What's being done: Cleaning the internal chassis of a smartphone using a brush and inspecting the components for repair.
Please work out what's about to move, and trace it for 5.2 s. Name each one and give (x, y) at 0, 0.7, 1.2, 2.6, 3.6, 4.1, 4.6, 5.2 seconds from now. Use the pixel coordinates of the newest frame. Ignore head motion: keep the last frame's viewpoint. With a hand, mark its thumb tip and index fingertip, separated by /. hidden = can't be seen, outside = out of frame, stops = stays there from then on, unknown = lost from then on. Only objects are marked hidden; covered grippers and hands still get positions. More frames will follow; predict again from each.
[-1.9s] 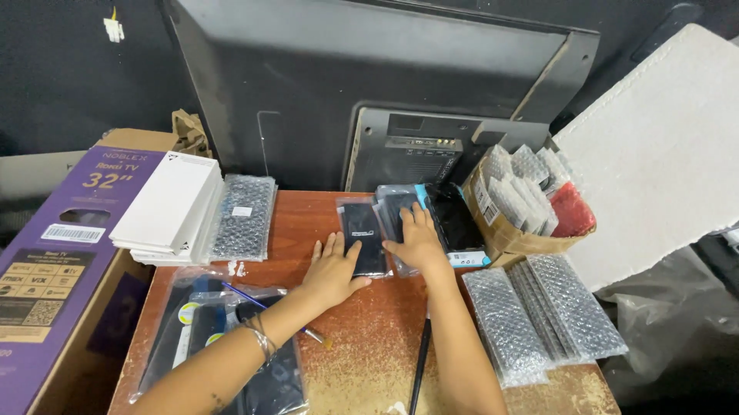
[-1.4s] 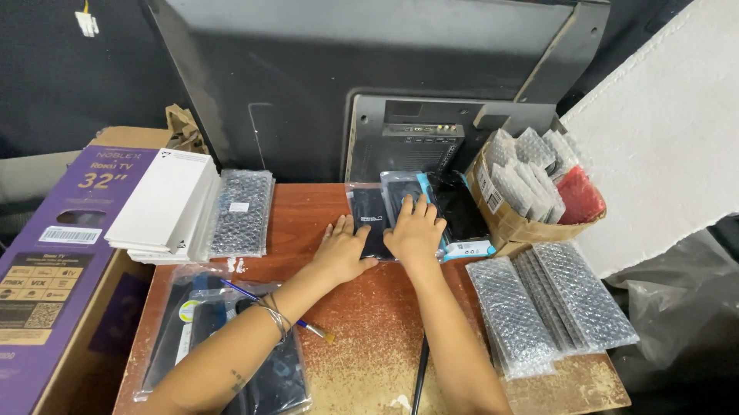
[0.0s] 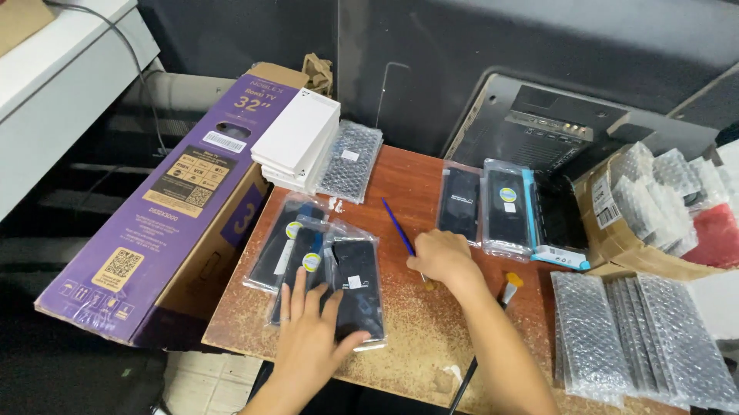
smartphone chassis with cracked screen: (357, 290) (359, 294) (372, 235) (423, 256) (349, 264) (361, 257) (365, 263) (284, 261)
blue-handled brush: (408, 243) (405, 242) (390, 221) (390, 221) (390, 221) (390, 220) (432, 195) (397, 250)
clear plastic sleeve with white label: (356, 287) (359, 290) (369, 234) (426, 255) (430, 182) (316, 254) stops
left hand: (368, 332)/(340, 287) (367, 278)/(352, 239) (341, 214)/(346, 230) (381, 299)/(365, 291) (306, 283)/(311, 274) (329, 289)/(326, 276) (328, 290)/(326, 274) (248, 290)/(325, 231)
right hand: (414, 258)/(429, 266) (410, 258)/(423, 246) (386, 287)/(398, 243) (494, 199)/(494, 207) (490, 189)/(489, 176) (403, 241)/(403, 239) (440, 216)/(428, 227) (378, 272)/(375, 271)

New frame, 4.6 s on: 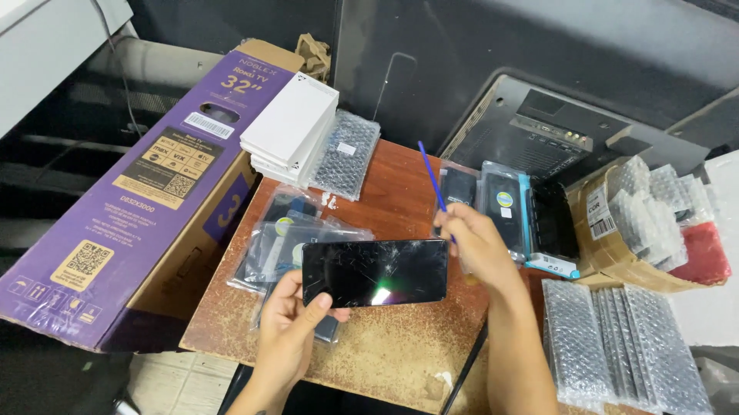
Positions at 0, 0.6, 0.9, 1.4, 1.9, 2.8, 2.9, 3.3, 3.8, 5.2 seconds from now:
smartphone chassis with cracked screen: (374, 273) (299, 270) (314, 280) (370, 322) (386, 288) (385, 352) (385, 353) (385, 357) (386, 359) (395, 367)
blue-handled brush: (439, 198) (404, 258) (520, 291) (484, 258) (467, 252) (552, 323) (540, 320) (529, 323) (519, 321) (537, 335)
left hand: (327, 297)/(324, 277) (245, 301)/(332, 237) (252, 283)/(352, 256) (321, 313)/(420, 318) (402, 338)/(360, 258) (387, 336)/(408, 315) (388, 339)/(410, 317) (389, 353)/(409, 323) (385, 346)/(409, 324) (385, 348)/(396, 333)
right hand: (446, 221)/(432, 232) (383, 280)/(378, 278) (457, 291)/(459, 291) (415, 298)/(459, 307) (408, 281)/(442, 295) (613, 311)/(566, 324) (604, 316)/(553, 324) (581, 307)/(534, 335) (574, 314)/(537, 324) (543, 327)/(514, 324)

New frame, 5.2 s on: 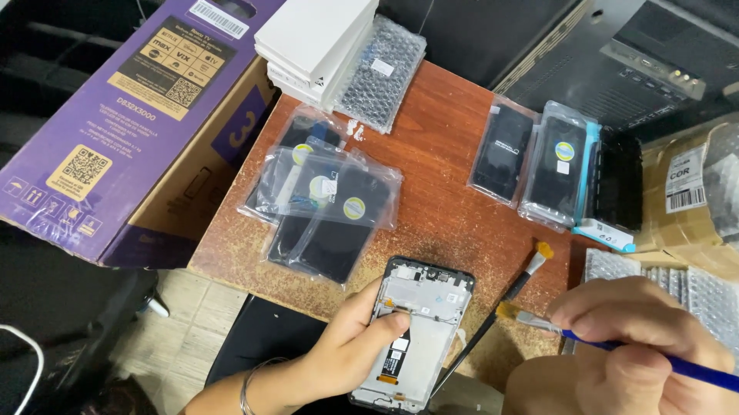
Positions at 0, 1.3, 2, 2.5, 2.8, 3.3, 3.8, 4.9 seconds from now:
smartphone chassis with cracked screen: (413, 334) (406, 331) (409, 321) (401, 319) (401, 322) (363, 249) (325, 212) (311, 222)
blue-handled brush: (629, 352) (544, 357) (602, 354) (635, 356) (548, 360) (547, 341) (495, 345) (559, 332)
left hand: (405, 313)/(419, 296) (399, 312)/(415, 298) (396, 299)/(414, 275) (383, 299)/(394, 254) (383, 298)/(400, 268) (339, 240)/(352, 212) (289, 224)/(311, 177) (267, 246)/(282, 185)
right hand: (644, 345)/(584, 322) (441, 318)/(449, 315) (473, 298)/(472, 298) (495, 301)/(491, 296) (448, 319)/(443, 317) (428, 299)/(427, 298) (421, 312)/(416, 326) (511, 303)/(514, 295)

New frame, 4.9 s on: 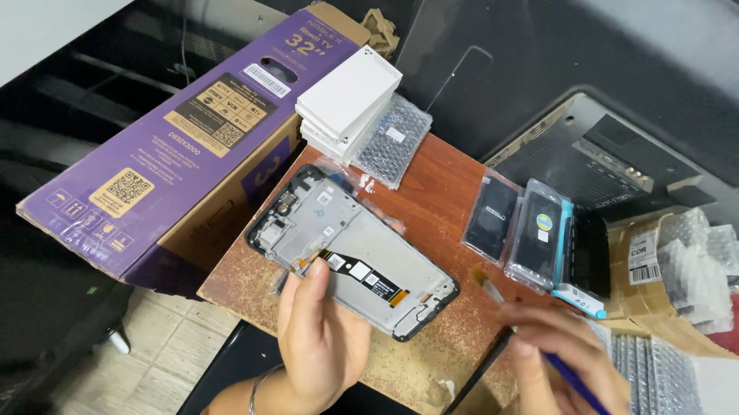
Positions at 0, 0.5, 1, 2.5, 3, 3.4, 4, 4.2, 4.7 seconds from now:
smartphone chassis with cracked screen: (352, 252) (460, 231) (510, 233) (518, 241) (518, 262) (479, 309) (483, 331) (487, 337) (487, 340)
blue-handled brush: (552, 360) (582, 262) (609, 296) (566, 327) (543, 341) (500, 373) (504, 401) outside outside
left hand: (316, 268)/(331, 219) (459, 315)/(442, 236) (466, 336)/(467, 314) (457, 335)/(446, 317) (457, 336)/(450, 319) (423, 364)/(416, 349) (425, 382)/(417, 366) (429, 388)/(424, 372) (424, 389)/(420, 372)
right hand: (513, 334)/(515, 328) (527, 293)/(526, 300) (535, 324)/(531, 302) (494, 330)/(494, 327) (491, 343)/(494, 327) (453, 370)/(449, 374) (452, 390)/(447, 394) (455, 399)/(454, 390) (451, 401)/(454, 387)

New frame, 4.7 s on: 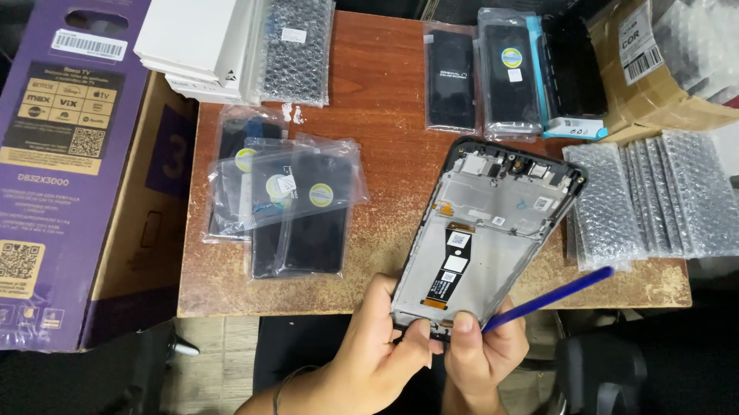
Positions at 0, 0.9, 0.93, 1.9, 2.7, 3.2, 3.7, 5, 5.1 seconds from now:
smartphone chassis with cracked screen: (480, 237) (479, 236) (479, 236) (488, 230) (434, 226) (451, 218) (452, 218) (466, 227) (454, 230)
blue-handled brush: (531, 307) (532, 305) (532, 306) (546, 294) (492, 239) (505, 238) (506, 247) (539, 275) (529, 269)
left hand: (429, 324)/(421, 303) (417, 320)/(413, 296) (418, 320)/(414, 293) (408, 315)/(399, 261) (430, 311)/(424, 294) (429, 294)/(423, 280) (429, 298)/(426, 286) (439, 328)/(426, 312) (432, 321)/(429, 319)
right hand: (464, 315)/(465, 295) (459, 313)/(464, 293) (460, 314)/(466, 291) (477, 309)/(489, 272) (456, 285)/(462, 312) (464, 277)/(470, 305) (463, 282)/(466, 307) (477, 300)/(475, 288) (473, 299)/(476, 322)

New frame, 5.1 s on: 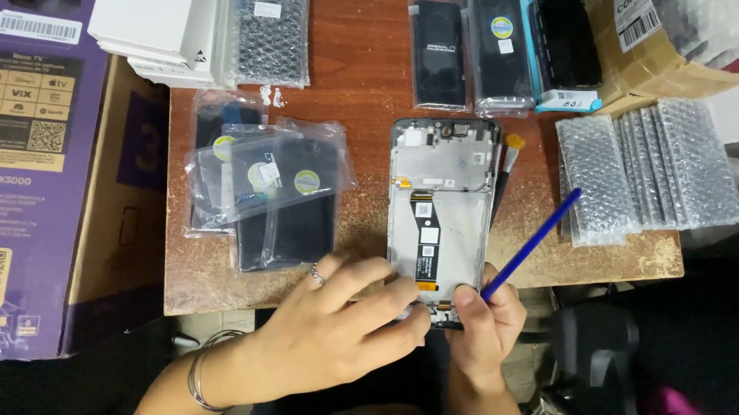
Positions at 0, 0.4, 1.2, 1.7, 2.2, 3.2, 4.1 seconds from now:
smartphone chassis with cracked screen: (441, 219) (427, 228) (421, 228) (422, 232) (418, 227) (437, 240) (441, 236)
blue-handled brush: (520, 256) (505, 264) (490, 266) (495, 276) (486, 269) (520, 297) (507, 301)
left hand: (419, 318)/(416, 315) (416, 328)/(408, 327) (413, 337)/(395, 319) (411, 341)/(394, 322) (413, 334)/(394, 316) (424, 352)/(407, 338) (428, 357)/(402, 338)
right hand: (463, 289)/(467, 311) (455, 298)/(463, 321) (449, 301)/(447, 318) (448, 306)/(442, 319) (445, 299)/(443, 316) (462, 316)/(452, 324) (457, 318)/(478, 343)

